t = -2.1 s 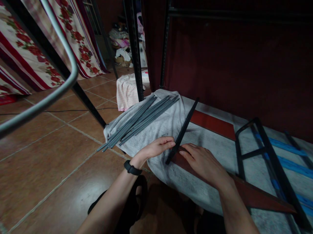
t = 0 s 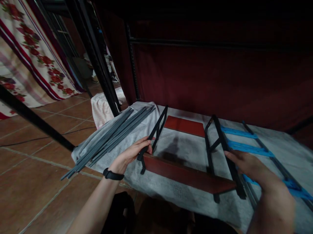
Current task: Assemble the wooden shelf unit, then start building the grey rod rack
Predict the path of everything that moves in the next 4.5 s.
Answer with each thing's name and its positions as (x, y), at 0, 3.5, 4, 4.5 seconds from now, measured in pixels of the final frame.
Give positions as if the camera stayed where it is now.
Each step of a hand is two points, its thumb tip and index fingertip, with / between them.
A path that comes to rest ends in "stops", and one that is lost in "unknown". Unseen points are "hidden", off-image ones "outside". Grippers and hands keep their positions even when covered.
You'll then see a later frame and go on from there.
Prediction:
black metal side frame: (155, 135) (165, 120) stops
left hand: (152, 141)/(155, 142) (192, 123)/(190, 121) unknown

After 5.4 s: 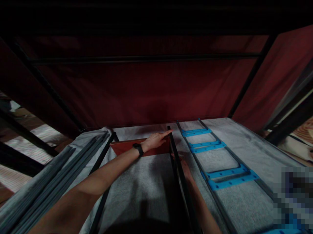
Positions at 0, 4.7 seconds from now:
left hand: (165, 142)/(172, 131) (165, 145)/(174, 139)

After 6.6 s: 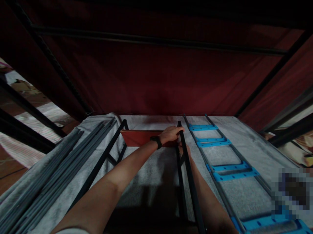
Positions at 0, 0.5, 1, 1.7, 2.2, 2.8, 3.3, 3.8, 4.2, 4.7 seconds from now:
red-brown wooden shelf panel: (149, 138) (148, 138) (148, 138) (149, 139) (149, 139) (150, 139) (149, 141) (148, 141) (152, 140) (156, 140)
black metal side frame: (186, 166) (186, 166) (186, 166) (188, 172) (187, 172) (186, 173) (187, 172) (188, 172) (190, 169) (191, 168)
black metal side frame: (107, 158) (107, 158) (107, 158) (107, 158) (102, 167) (102, 169) (101, 171) (99, 172) (102, 171) (106, 161)
left hand: (178, 136)/(184, 133) (178, 137)/(184, 134) (178, 135)/(185, 126) (161, 138)/(165, 125) (123, 126)/(122, 124) (128, 129)/(124, 121) (128, 131)/(127, 133) (128, 131)/(127, 133) (119, 128)/(121, 123) (83, 200)/(89, 198)

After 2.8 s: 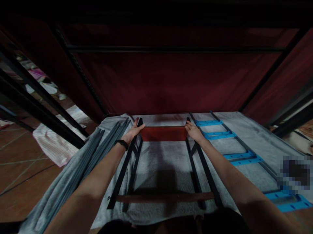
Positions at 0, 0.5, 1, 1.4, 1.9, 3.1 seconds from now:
black metal side frame: (129, 157) (130, 157) (129, 158) (130, 158) (132, 151) (132, 151)
left hand: (145, 124)/(140, 119) (148, 126)/(145, 129) (148, 126)/(145, 129) (140, 123)/(140, 120) (117, 181)/(120, 180) (182, 125)/(184, 126)

